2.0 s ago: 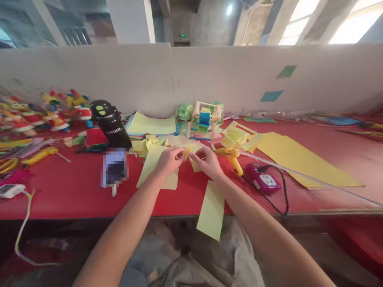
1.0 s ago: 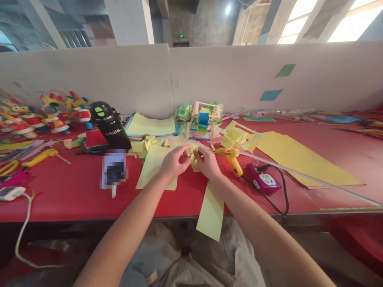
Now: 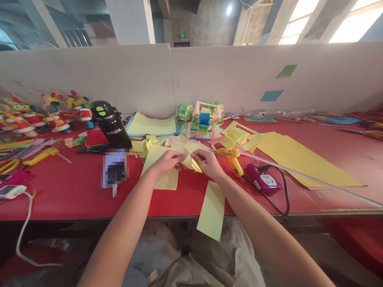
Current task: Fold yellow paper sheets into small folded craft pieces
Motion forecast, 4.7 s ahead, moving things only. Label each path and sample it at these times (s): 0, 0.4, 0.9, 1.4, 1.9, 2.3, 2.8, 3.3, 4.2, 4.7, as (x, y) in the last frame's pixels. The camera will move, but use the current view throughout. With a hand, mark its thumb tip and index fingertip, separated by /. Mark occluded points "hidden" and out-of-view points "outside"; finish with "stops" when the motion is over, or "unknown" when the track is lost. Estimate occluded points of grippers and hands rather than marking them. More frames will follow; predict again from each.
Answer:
small folded yellow paper piece: (191, 163) (191, 163) (191, 165) (195, 161) (190, 154) (189, 154) (189, 153) (188, 153) (187, 152) (188, 156)
left hand: (189, 155)/(189, 161) (191, 156)/(187, 163) (190, 160)/(186, 166) (191, 161)/(188, 156) (186, 154)/(183, 152) (187, 154)/(185, 152) (186, 154)/(184, 153) (186, 157)/(183, 154) (187, 154)/(180, 152) (188, 155)/(188, 154)
right hand: (191, 153)/(192, 161) (190, 154)/(192, 159) (190, 154)/(198, 163) (195, 149)/(199, 159) (196, 147)/(196, 152) (191, 153)/(194, 158) (191, 153)/(192, 156) (191, 154)/(191, 157) (191, 155)/(192, 155) (190, 155)/(196, 152)

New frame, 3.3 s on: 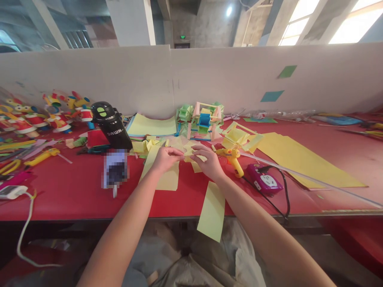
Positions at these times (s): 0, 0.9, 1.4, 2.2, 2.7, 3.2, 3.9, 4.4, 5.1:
small folded yellow paper piece: (188, 154) (187, 152) (188, 156) (186, 155) (186, 152) (188, 151) (188, 153) (190, 159) (189, 164)
left hand: (186, 157)/(183, 155) (187, 155)/(180, 152) (188, 156)/(188, 154) (188, 156)/(182, 151) (186, 156)/(185, 147) (186, 153)/(188, 146) (188, 153)/(191, 150) (188, 153)/(189, 154) (190, 158)/(185, 156)
right hand: (191, 155)/(191, 158) (191, 155)/(192, 156) (190, 155)/(196, 152) (194, 155)/(189, 149) (190, 154)/(190, 157) (192, 152)/(192, 154) (190, 156)/(191, 157) (192, 154)/(193, 154) (189, 156)/(189, 157)

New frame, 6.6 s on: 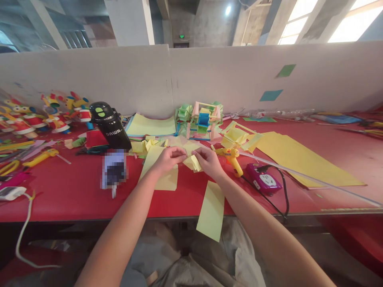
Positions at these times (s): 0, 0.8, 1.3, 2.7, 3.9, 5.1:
small folded yellow paper piece: (191, 162) (185, 151) (187, 156) (162, 135) hidden (150, 146)
pale yellow paper sheet: (160, 170) (160, 170) (160, 170) (160, 170) hidden (186, 154)
left hand: (189, 157)/(186, 156) (182, 150)/(180, 151) (187, 154)/(184, 154) (162, 136)/(159, 137) unknown
right hand: (192, 151)/(193, 158) (189, 154)/(191, 154) (189, 155)/(193, 153) (192, 150)/(193, 158) (190, 154)/(191, 161) (197, 151)/(191, 141)

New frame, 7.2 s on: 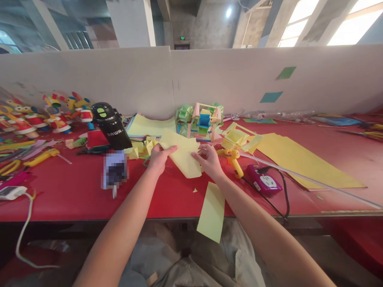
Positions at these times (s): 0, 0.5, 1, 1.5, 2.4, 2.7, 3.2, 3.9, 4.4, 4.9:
pale yellow paper sheet: (184, 154) (186, 152) (186, 156) (186, 157) stops
right hand: (192, 152)/(199, 150) (196, 149)/(201, 152) (194, 151)/(195, 151) (193, 151)/(194, 153) (192, 153)/(195, 152) (192, 151)/(192, 156) (194, 150)/(192, 153) (191, 154)/(191, 153) (194, 150)/(192, 151) (194, 151)/(191, 150)

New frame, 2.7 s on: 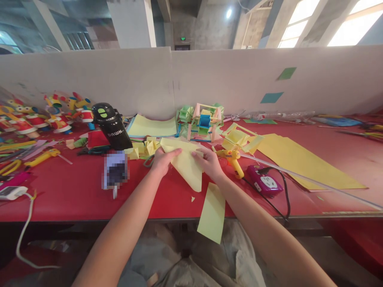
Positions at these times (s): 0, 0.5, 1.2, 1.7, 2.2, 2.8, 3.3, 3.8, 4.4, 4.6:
left hand: (182, 149)/(176, 144) (179, 146)/(174, 143) (177, 145)/(171, 142) (177, 144)/(173, 140) (177, 145)/(170, 142) (167, 141)/(164, 138) (164, 139)/(161, 139) stops

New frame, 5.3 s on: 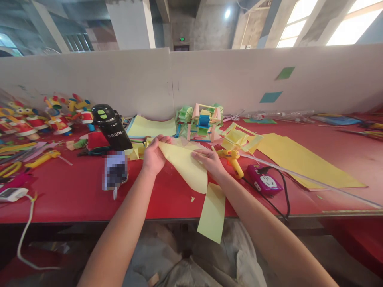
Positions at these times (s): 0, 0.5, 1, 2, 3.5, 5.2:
left hand: (158, 137)/(161, 137) (166, 141)/(162, 136) (166, 140)/(160, 137) (165, 139)/(160, 136) (184, 153)/(179, 146) unknown

